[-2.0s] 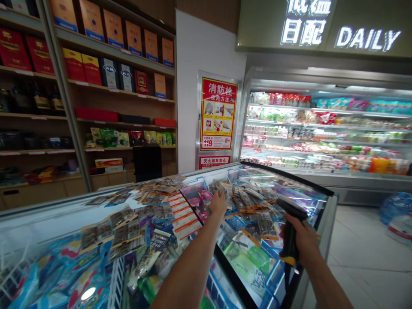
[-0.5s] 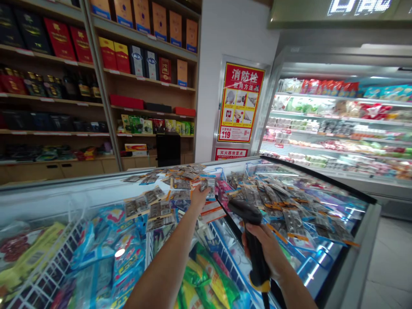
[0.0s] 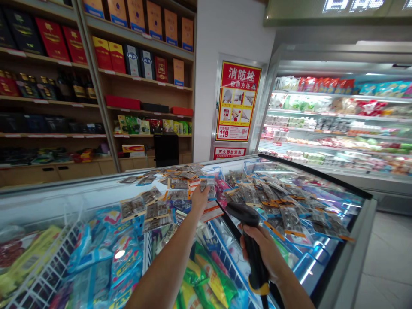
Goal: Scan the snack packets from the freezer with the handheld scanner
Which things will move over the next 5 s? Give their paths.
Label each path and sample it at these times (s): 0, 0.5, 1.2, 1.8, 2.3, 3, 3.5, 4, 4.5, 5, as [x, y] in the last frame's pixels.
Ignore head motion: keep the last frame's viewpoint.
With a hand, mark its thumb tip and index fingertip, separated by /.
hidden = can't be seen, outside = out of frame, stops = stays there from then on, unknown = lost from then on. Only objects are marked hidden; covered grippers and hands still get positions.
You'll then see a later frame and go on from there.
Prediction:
black and yellow handheld barcode scanner: [252, 244] [255, 248] [256, 251] [253, 251] [287, 229] [330, 234] [271, 227] [262, 225] [254, 228] [257, 232]
small clear snack packet with orange edges: [207, 188] [205, 188] [205, 186] [207, 188] [209, 186] [249, 184] hidden hidden hidden hidden
left hand: [208, 187]/[207, 186] [205, 187]/[204, 185] [203, 188]/[206, 188] [202, 186]/[207, 188] [205, 185]/[208, 185] [254, 183]/[249, 180] [171, 193]/[164, 185] [187, 182]/[182, 178] [194, 183]/[190, 178] [199, 216]/[194, 200]
right hand: [243, 223]/[241, 233] [247, 222]/[242, 229] [247, 225]/[243, 234] [243, 226]/[241, 235] [277, 209]/[277, 221] [322, 213]/[317, 218] [263, 209]/[263, 215] [256, 209]/[255, 218] [247, 215]/[247, 223] [249, 218]/[249, 227]

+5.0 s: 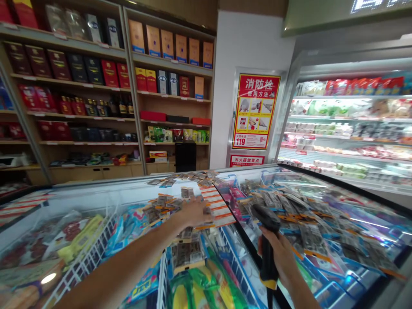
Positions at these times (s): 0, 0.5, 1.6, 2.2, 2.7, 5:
black and yellow handheld barcode scanner: [268, 243] [269, 243] [288, 245] [274, 257] [277, 260] outside
small clear snack packet with orange edges: hidden hidden [222, 188] [232, 195] [232, 195] [290, 199]
large clear packet of dark snacks: [188, 252] [145, 244] [135, 243] stops
left hand: [211, 220]/[208, 204] [200, 243]/[203, 230] [225, 191]/[225, 190] [233, 194]/[231, 194] [233, 194]/[232, 193] [288, 199]/[285, 189]
right hand: [259, 227]/[260, 236] [261, 224]/[261, 235] [281, 226]/[278, 234] [267, 231]/[262, 239] [269, 232]/[264, 240] outside/[406, 280]

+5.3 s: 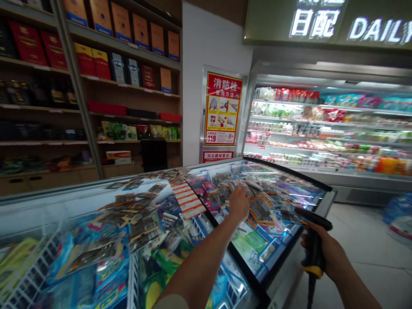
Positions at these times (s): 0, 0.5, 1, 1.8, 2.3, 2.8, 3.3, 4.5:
black and yellow handheld barcode scanner: [314, 241] [323, 246] [286, 238] [273, 234] [263, 232] [260, 230] [240, 221] [226, 235]
small clear snack packet with orange edges: hidden hidden hidden [169, 224] [177, 220] [175, 213] [207, 193] [193, 188]
left hand: [246, 200]/[248, 190] [244, 217]/[247, 211] [176, 222]/[180, 216] [162, 220]/[165, 214] [177, 207]/[188, 200] [176, 208]/[173, 205] [204, 191]/[203, 190] [192, 187]/[194, 187]
right hand: [305, 224]/[304, 227] [313, 228]/[312, 229] [278, 220]/[277, 222] [265, 216]/[264, 219] [256, 215]/[255, 219] [253, 214]/[252, 219] [237, 206]/[234, 210] [220, 216]/[217, 225]

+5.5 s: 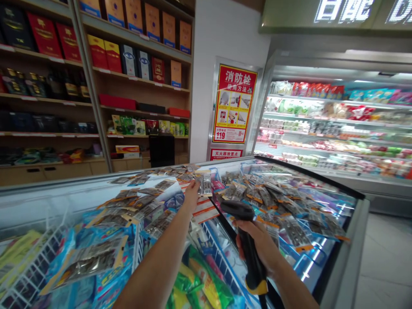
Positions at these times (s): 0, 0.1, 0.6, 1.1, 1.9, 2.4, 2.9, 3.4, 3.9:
black and yellow handheld barcode scanner: [247, 243] [248, 243] [249, 251] [285, 227] [293, 231] [281, 228] [267, 225] [240, 240] [240, 249]
small clear snack packet with orange edges: [203, 183] [204, 183] [205, 183] [213, 185] hidden hidden hidden hidden hidden
small clear snack packet with orange edges: [160, 223] [160, 223] [160, 223] [160, 223] [160, 223] [172, 219] [183, 202] [193, 188] [194, 187]
left hand: [202, 181]/[202, 181] [202, 180]/[202, 181] [203, 181]/[203, 181] [212, 181]/[212, 181] [209, 196]/[206, 189] [180, 209]/[179, 206] unknown
right hand: [239, 219]/[234, 226] [240, 222]/[236, 229] [240, 223]/[234, 232] [279, 209]/[280, 219] [289, 214]/[289, 223] unknown

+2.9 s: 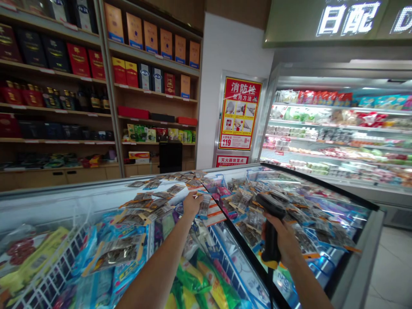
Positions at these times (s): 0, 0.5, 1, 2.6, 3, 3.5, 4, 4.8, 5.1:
black and yellow handheld barcode scanner: [271, 229] [246, 241] [246, 249] [319, 239] [300, 226] [273, 222] [261, 230] [253, 239] [249, 245]
small clear snack packet with orange edges: [194, 205] [202, 192] [203, 191] [249, 203] hidden hidden hidden hidden hidden
small clear snack packet with orange edges: hidden hidden hidden hidden hidden hidden [185, 203] [211, 192] [207, 190]
right hand: [265, 213]/[264, 219] [237, 222]/[236, 232] [236, 229]/[238, 242] [312, 221]/[313, 225] [294, 213]/[294, 216] [267, 208]/[267, 212] [255, 213]/[256, 223] [245, 219]/[245, 231] [242, 221]/[239, 229]

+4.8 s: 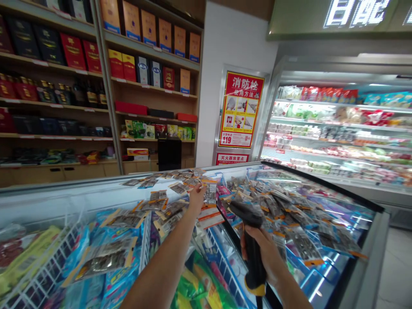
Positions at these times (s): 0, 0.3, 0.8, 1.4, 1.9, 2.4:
black and yellow handheld barcode scanner: [252, 245] [248, 251] [250, 252] [315, 238] [325, 245] [281, 230]
small clear snack packet with orange edges: [209, 191] [204, 190] [203, 189] [235, 191] [237, 196] hidden
left hand: [206, 186]/[206, 182] [201, 183]/[200, 181] [200, 183]/[199, 181] [230, 182]/[229, 180] [232, 187]/[231, 181] [184, 206]/[184, 208]
right hand: [244, 223]/[243, 236] [241, 226]/[238, 233] [242, 229]/[238, 237] [307, 219]/[305, 224] [317, 224]/[316, 229] [275, 212]/[275, 219]

